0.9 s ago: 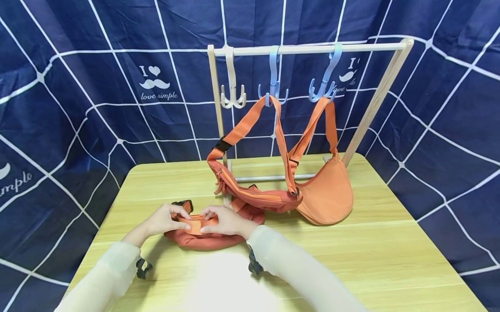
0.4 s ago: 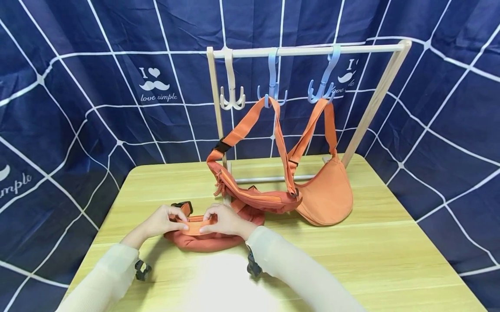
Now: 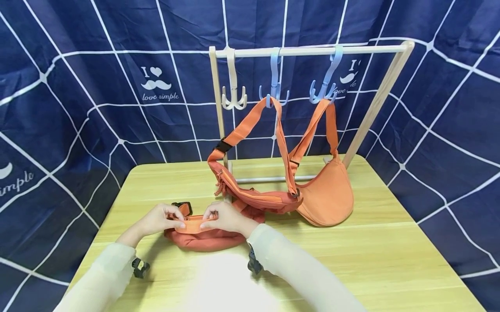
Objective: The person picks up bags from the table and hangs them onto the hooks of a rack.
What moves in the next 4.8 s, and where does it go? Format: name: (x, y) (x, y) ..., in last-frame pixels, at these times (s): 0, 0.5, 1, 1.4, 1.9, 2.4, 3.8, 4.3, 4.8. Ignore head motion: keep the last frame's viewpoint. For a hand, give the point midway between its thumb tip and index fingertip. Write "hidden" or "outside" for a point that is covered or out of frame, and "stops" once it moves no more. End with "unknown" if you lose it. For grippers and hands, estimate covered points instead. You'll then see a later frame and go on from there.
rust-red waist bag with orange strap: (212, 237) (210, 236) (205, 238) (202, 242) (200, 243) (201, 245) (218, 213) (223, 216) (230, 206)
left hand: (190, 227) (184, 223) (180, 216) (174, 208) (164, 199) (163, 189) (194, 149) (206, 132) (214, 114)
right hand: (209, 226) (204, 223) (198, 217) (187, 211) (175, 201) (174, 189) (216, 154) (230, 131) (238, 112)

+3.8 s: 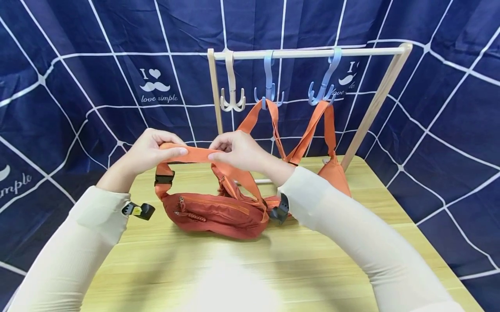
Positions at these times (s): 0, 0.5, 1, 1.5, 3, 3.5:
rust-red waist bag with orange strap: (216, 215) (222, 217) (229, 207) (228, 201) stops
left hand: (192, 151) (204, 134) (213, 116) (215, 98) (219, 88) (220, 96)
right hand: (215, 156) (228, 132) (237, 114) (239, 96) (239, 92) (239, 100)

